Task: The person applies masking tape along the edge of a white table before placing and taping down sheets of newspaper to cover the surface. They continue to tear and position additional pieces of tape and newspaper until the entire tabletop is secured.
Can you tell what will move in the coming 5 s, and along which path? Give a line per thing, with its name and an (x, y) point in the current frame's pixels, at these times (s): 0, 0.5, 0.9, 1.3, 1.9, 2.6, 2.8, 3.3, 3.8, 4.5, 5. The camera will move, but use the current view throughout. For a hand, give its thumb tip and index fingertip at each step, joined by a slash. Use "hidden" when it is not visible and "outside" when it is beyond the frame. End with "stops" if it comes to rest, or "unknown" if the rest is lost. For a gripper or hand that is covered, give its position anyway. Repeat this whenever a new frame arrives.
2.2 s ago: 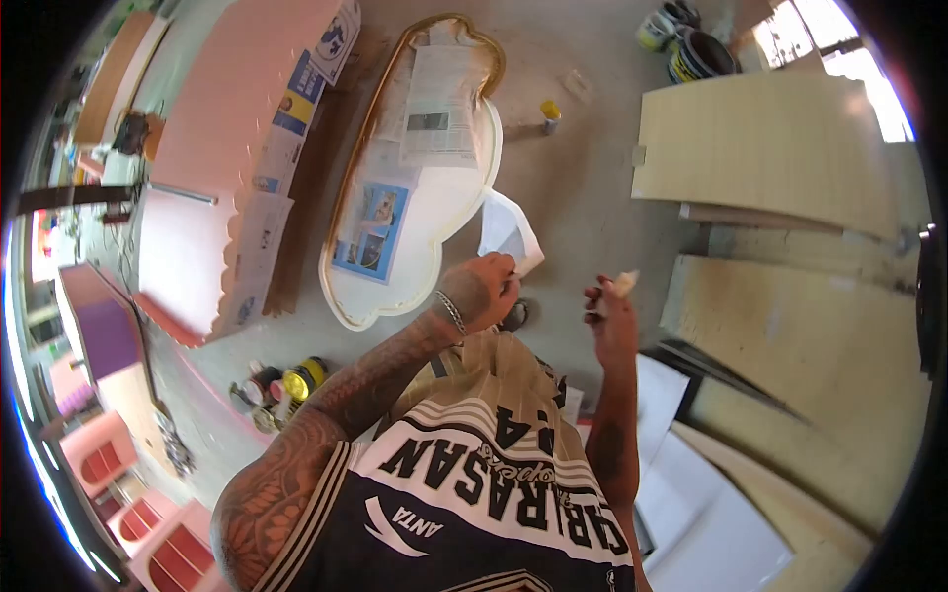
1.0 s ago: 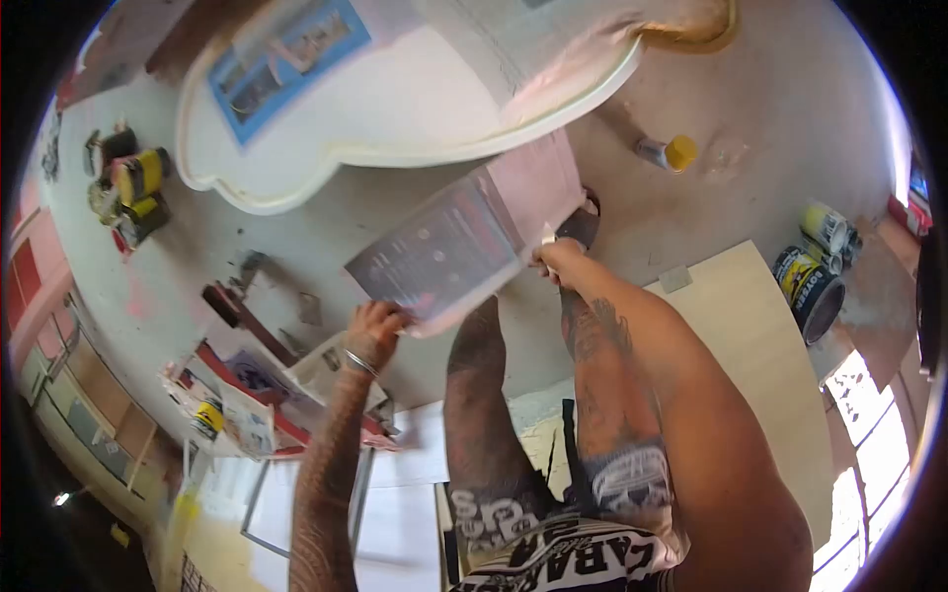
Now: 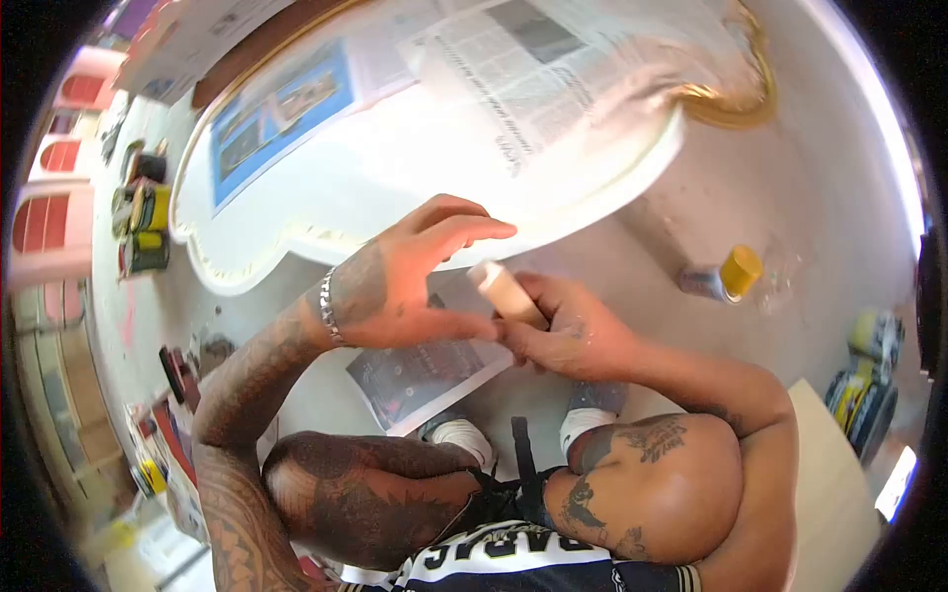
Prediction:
roll of masking tape: (508, 295) (489, 318) (483, 320) (457, 312) (444, 301) (469, 295) (478, 292) (480, 295) (477, 292) (477, 297) (472, 305)
left hand: (488, 331)/(502, 235) (484, 340)/(485, 303) (494, 345)/(485, 299) (458, 352)/(459, 261) (469, 301)/(468, 243) (489, 299)/(491, 246) (493, 290)/(493, 249) (495, 288)/(495, 254) (493, 296)/(496, 262) (489, 303)/(495, 264) (477, 320)/(483, 269)
right hand: (490, 337)/(484, 325) (520, 346)/(515, 273) (513, 300)/(513, 298) (627, 201)/(629, 206) (665, 110)/(668, 110) (657, 107)/(666, 104) (657, 109)/(663, 105) (659, 93)/(672, 93) (663, 117)/(660, 116) (664, 130)/(660, 109) (661, 147)/(643, 118)

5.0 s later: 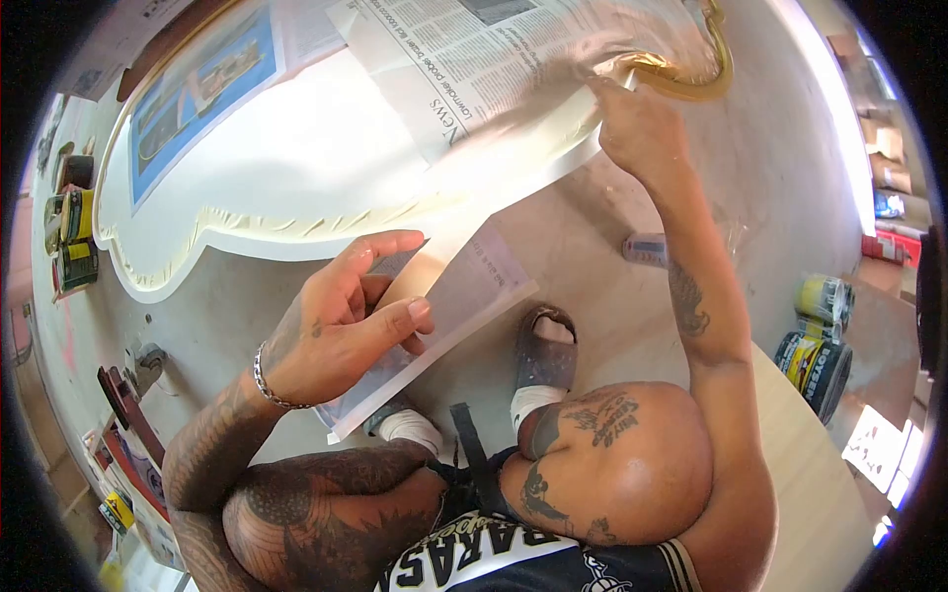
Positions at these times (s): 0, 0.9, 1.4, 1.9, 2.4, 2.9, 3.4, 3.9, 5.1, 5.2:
roll of masking tape: (410, 289) (413, 293) (414, 291) (424, 276) (426, 271) (410, 167) (470, 152) (484, 161) (486, 192) (472, 213)
left hand: (418, 307)/(420, 246) (438, 326)/(431, 268) (435, 324)/(427, 263) (436, 291)/(421, 245) (440, 292)/(437, 231) (433, 146)/(444, 114) (554, 136)/(516, 127) (545, 134)/(521, 124) (524, 177)/(521, 167) (486, 202)/(489, 186)
right hand: (613, 111)/(594, 81) (601, 136)/(583, 102) (566, 143)/(556, 118) (551, 126)/(562, 110) (553, 133)/(540, 125) (552, 133)/(551, 126) stops

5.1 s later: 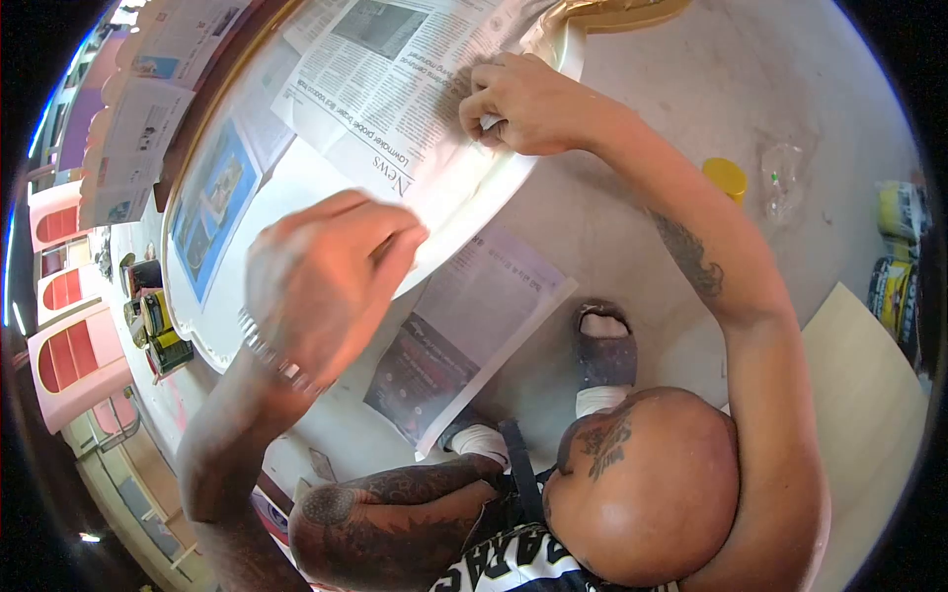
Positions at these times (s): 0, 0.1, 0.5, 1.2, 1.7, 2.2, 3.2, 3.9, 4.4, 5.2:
roll of masking tape: (370, 274) (346, 309) (303, 400) (278, 405) (290, 404) (357, 408) (271, 340) (303, 338) (310, 335) (308, 329)
left hand: (406, 241)/(403, 230) (357, 293)/(357, 277) (292, 365)/(282, 332) (261, 365)/(246, 321) (280, 363)/(263, 312) (362, 378)/(355, 318) (276, 337)/(271, 306) (317, 333)/(311, 312) (325, 331)/(320, 312) (336, 329)/(329, 311)
right hand: (489, 137)/(485, 133) (492, 135)/(480, 130) (515, 109)/(504, 88) (505, 151)/(509, 127) (497, 163)/(492, 148) (368, 341)/(358, 306) (446, 114)/(455, 109) (501, 103)/(506, 96) (503, 104)/(511, 90) (453, 208)/(459, 150)

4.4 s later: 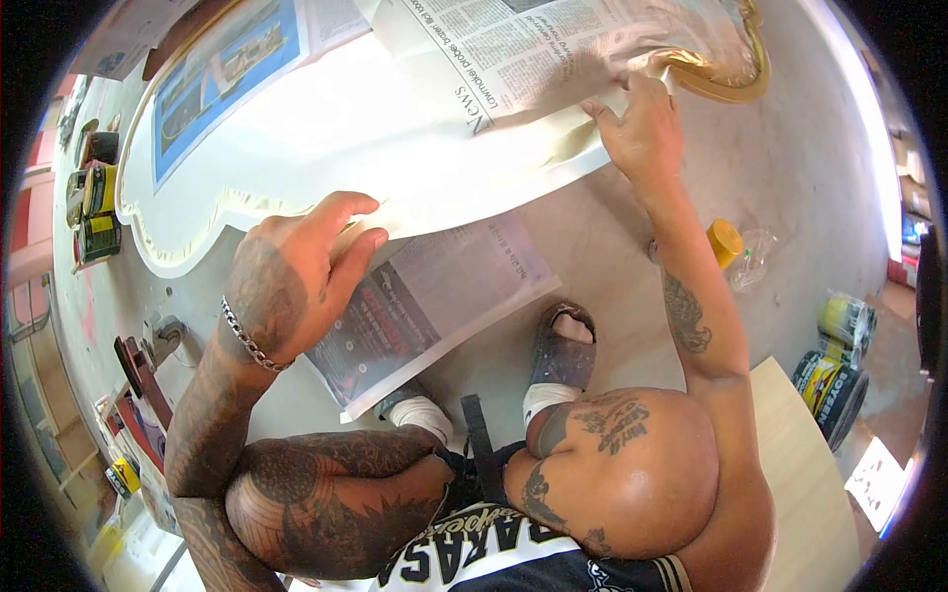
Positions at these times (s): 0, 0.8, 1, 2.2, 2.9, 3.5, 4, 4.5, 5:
left hand: (371, 238)/(364, 214) (377, 241)/(369, 219) (383, 248)/(377, 225) stops
right hand: (598, 102)/(608, 95) (535, 167)/(555, 121) (527, 178)/(552, 122) (459, 225)/(489, 154) (525, 182)/(523, 159) (573, 144)/(580, 115) (579, 141)/(587, 134) (597, 108)/(615, 79) (600, 82)/(632, 61)

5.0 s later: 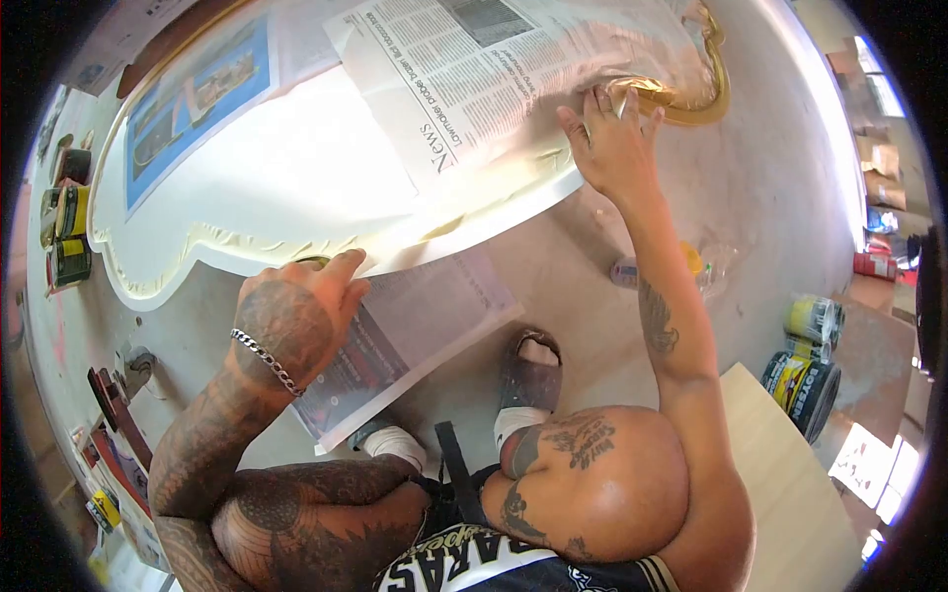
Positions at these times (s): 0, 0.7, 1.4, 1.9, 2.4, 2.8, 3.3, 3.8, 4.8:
roll of masking tape: (314, 266) (308, 267) (312, 262) (329, 273) (407, 335) (361, 352) (360, 351) (361, 342) (390, 358)
left hand: (359, 287)/(350, 265) (355, 293)/(347, 259) (352, 286)/(340, 265) (380, 305)/(367, 300) (404, 356)/(397, 343) (365, 363)/(359, 355) (370, 363)/(361, 351) (376, 357)/(365, 340) (391, 376)/(394, 349)
right hand: (561, 116)/(592, 93) (439, 205)/(452, 190) (425, 212)/(442, 200) (424, 213)/(445, 203) (424, 214)/(441, 202) (443, 198)/(456, 183) (453, 261)/(432, 230) (490, 246)/(470, 200) (440, 274)/(429, 224)

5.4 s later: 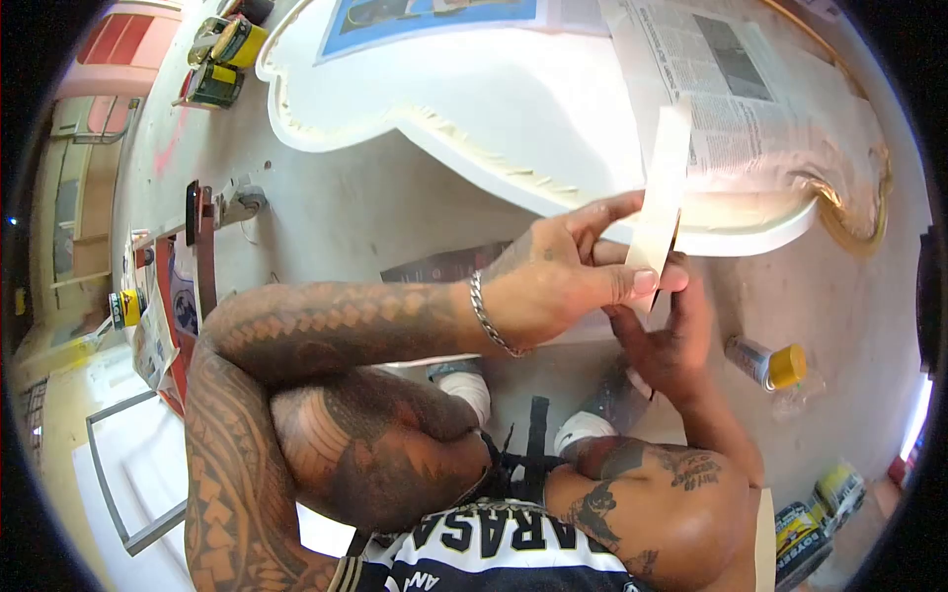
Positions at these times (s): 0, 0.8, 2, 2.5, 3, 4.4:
roll of masking tape: (649, 259) (688, 298) (679, 312) stops
newspaper sheet with dark advert: (496, 281) (518, 295) (375, 255) (417, 80) outside (536, 67)
left hand: (652, 273)/(651, 203) (472, 369)/(478, 325) (278, 169)/(289, 155) unknown
right hand: (605, 308)/(645, 249) (668, 318)/(676, 307) (654, 454)/(667, 315) unknown

